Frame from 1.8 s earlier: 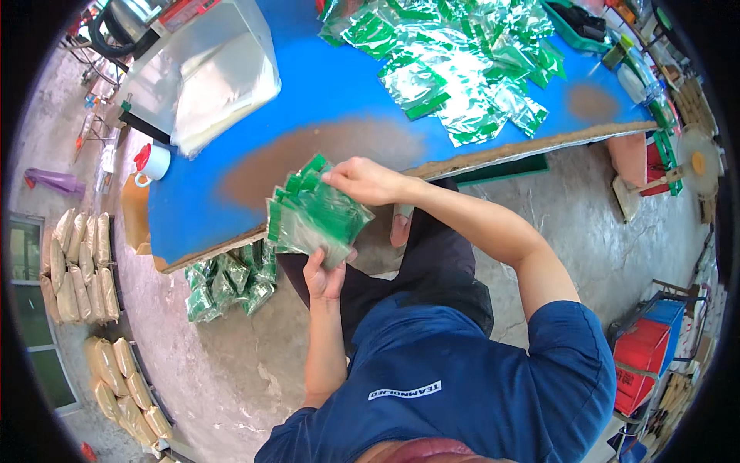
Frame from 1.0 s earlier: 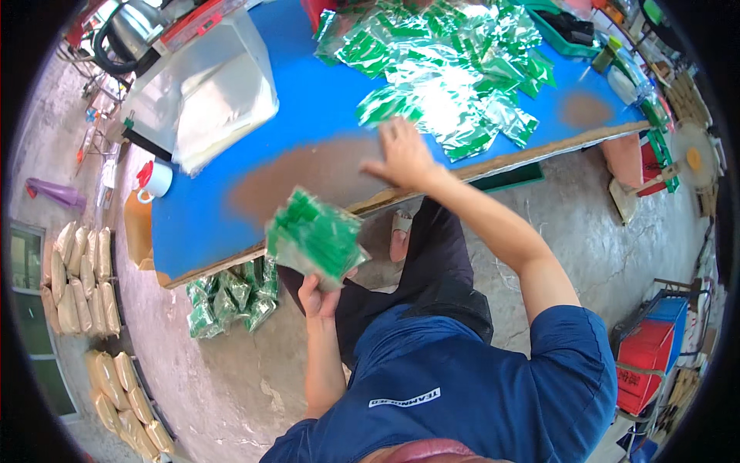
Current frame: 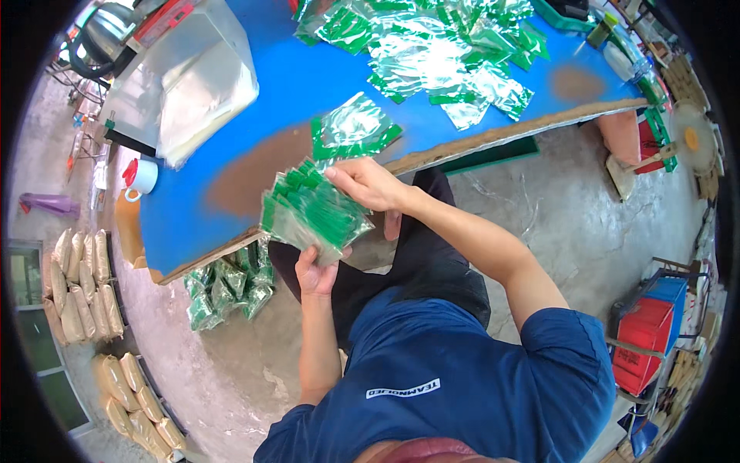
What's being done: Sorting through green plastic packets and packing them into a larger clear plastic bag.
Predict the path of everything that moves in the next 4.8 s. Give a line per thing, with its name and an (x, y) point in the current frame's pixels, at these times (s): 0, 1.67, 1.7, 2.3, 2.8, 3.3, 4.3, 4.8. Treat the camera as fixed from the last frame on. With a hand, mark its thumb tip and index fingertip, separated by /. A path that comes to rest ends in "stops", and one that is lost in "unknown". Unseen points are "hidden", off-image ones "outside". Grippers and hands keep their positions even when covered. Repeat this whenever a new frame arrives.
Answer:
stack of green plastic packets: (312, 212) (300, 137) (305, 138) (302, 143) (313, 123) (318, 140) (369, 134) (379, 143)
left hand: (309, 251)/(315, 224) (312, 177)/(287, 144) (316, 176)/(290, 139) (318, 161)/(267, 123) (320, 157)/(276, 130) (327, 173)/(281, 132) (248, 104)/(248, 104) (208, 102)/(204, 112)
right hand: (332, 169)/(344, 186) (318, 169)/(313, 90) (320, 172)/(315, 92) (313, 171)/(313, 119) (308, 153)/(313, 111) (328, 153)/(336, 102) (381, 110)/(367, 111) (394, 118)/(378, 125)

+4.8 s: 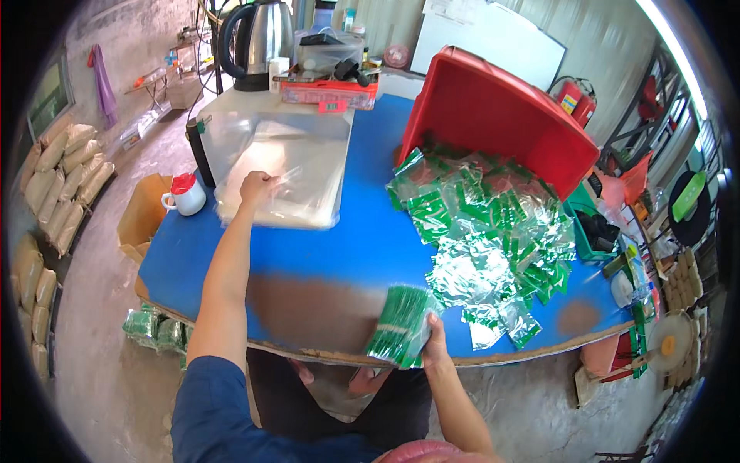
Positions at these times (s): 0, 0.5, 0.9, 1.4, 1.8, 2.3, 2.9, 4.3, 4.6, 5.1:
stack of green plastic packets: (404, 325) (407, 309) (402, 333) (374, 345) (389, 339) (354, 312) (347, 347) (348, 314) (331, 316) (328, 299)
large clear plastic bag: (291, 185) (278, 232) (293, 284) (297, 286) (356, 294) (372, 315) (380, 320) (371, 326) (346, 337) (348, 331)
left hand: (276, 182)/(267, 187) (280, 251)/(265, 255) (296, 311)/(291, 300) (317, 291)/(313, 290) (376, 309)/(370, 306) (433, 384)/(436, 380) (436, 325)/(437, 320) (308, 311)/(315, 302) (283, 312)/(297, 307) (274, 307)/(267, 289)
right hand: (428, 314)/(409, 308) (439, 302)/(415, 292) (426, 323)/(409, 312) (380, 329)/(373, 320) (388, 323)/(388, 311) (366, 309)/(362, 293) (370, 314)/(367, 289) (391, 303)/(348, 297) (369, 314)/(335, 318) (367, 289)/(348, 297)

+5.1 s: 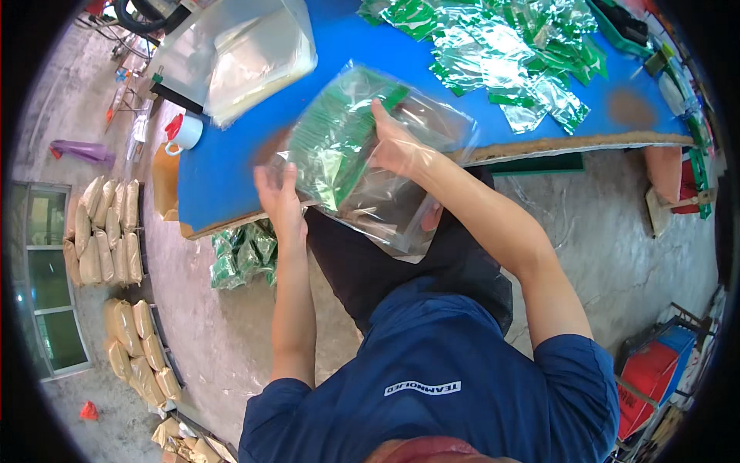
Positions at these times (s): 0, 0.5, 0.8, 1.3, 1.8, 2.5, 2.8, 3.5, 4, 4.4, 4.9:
stack of green plastic packets: (341, 133) (352, 141) (358, 132) (288, 159) (244, 158) stops
large clear plastic bag: (372, 156) (384, 164) (371, 160) (304, 193) (255, 176) stops
stack of green plastic packets: hidden hidden hidden hidden hidden (384, 174) (386, 176) (367, 192) (350, 186) (344, 184) (358, 184)
pile of loose green and silver packets: (503, 49) (503, 49) (503, 49) (495, 37) (479, 62) (456, 46) stops
left hand: (287, 163)/(277, 151) (320, 129)/(324, 115) (366, 140)/(362, 109) (282, 179)/(287, 148) (325, 216)/(325, 211) (382, 187)/(389, 181) (378, 187)/(392, 175) (357, 200)/(367, 189) (361, 201)/(359, 187) (352, 201)/(352, 190) (372, 196)/(373, 181)
right hand: (372, 105)/(363, 124) (403, 181)/(388, 176) (408, 234)/(387, 233) (427, 81)/(439, 51) (449, 124)/(465, 95) (505, 153)/(491, 129) (412, 201)/(399, 178) (427, 172)/(413, 166) (394, 169)/(380, 149) (390, 180)/(379, 160) (393, 158)/(385, 143)

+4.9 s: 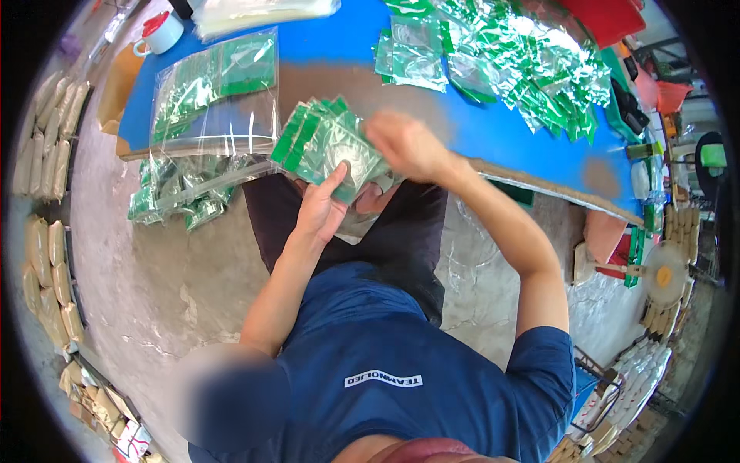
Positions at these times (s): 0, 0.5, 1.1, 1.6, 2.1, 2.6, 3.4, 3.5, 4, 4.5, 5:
stack of green plastic packets: (327, 148) (317, 147) (317, 146) (316, 142) (321, 151) (305, 154) (312, 164) (314, 160) (324, 158) (339, 156) (334, 150)
pile of loose green and silver packets: (509, 58) (509, 58) (509, 58) (509, 58) (509, 58) (509, 58) (516, 48) (512, 52) (541, 70) stops
left hand: (340, 165)/(342, 150) (323, 172)/(327, 158) (326, 170)/(330, 158) (316, 168)/(319, 154) (314, 175)/(323, 161) (308, 179)/(310, 156) (314, 193)/(315, 169) (318, 189)/(318, 164) (315, 192)/(329, 170) (336, 189)/(338, 164) (329, 179)/(339, 161)
right hand: (374, 135)/(371, 116) (371, 101)/(376, 76) (362, 112)/(368, 109) (405, 69)/(416, 70) (421, 133)/(421, 115) (365, 94)/(376, 101) (406, 60)/(420, 38) (405, 80)/(419, 52) (378, 145)/(375, 144) (420, 118)/(431, 102) (392, 94)/(402, 83)

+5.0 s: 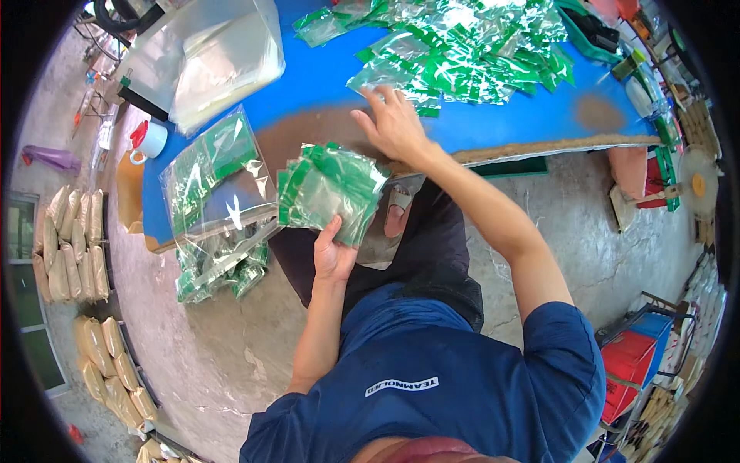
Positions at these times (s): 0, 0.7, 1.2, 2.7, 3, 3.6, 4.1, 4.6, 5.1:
stack of green plastic packets: (331, 192) (310, 210) (312, 221) (312, 203) (328, 205) (324, 198) (311, 208) (329, 202) (334, 198)
green and silver plastic packet: hidden (360, 94) (354, 139) hidden hidden hidden hidden hidden hidden
left hand: (334, 219)/(340, 200) (318, 236)/(313, 213) (309, 250)/(319, 225) (310, 231)/(329, 202) (316, 223)/(331, 206) (317, 226)/(331, 201) (319, 240)/(319, 214) (332, 234)/(331, 208) (333, 235)/(334, 211)
right hand: (359, 124)/(365, 110) (344, 166)/(341, 151) (353, 180)/(345, 163) (362, 170)/(359, 176) (388, 92)/(397, 90) (373, 154)/(370, 173) (368, 191)/(357, 188) (366, 160)/(362, 162) (348, 106)/(356, 86)

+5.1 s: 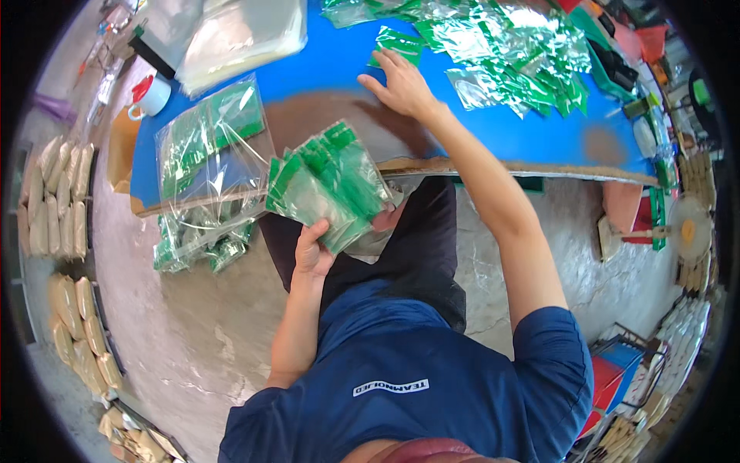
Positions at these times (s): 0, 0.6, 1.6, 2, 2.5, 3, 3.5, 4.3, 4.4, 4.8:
stack of green plastic packets: (328, 185) (328, 179) (336, 99) (329, 105) (337, 108) (334, 138) (364, 198) (377, 105) (372, 107) (369, 99)
left hand: (323, 223)/(326, 198) (313, 211)/(327, 193) (340, 136)/(314, 87) (343, 140)/(320, 89) (351, 148)/(323, 89) (351, 181)/(343, 133) (349, 243)/(337, 149) (228, 210)/(209, 183) (216, 209)/(201, 186) (213, 193)/(208, 185)
right hand: (358, 94)/(368, 75) (413, 111)/(420, 101) (346, 146)/(366, 69) (338, 148)/(357, 86) (345, 151)/(360, 91) (350, 182)/(368, 134) (402, 186)/(351, 203) (379, 130)/(418, 80) (374, 128)/(413, 78) (375, 121)/(403, 73)

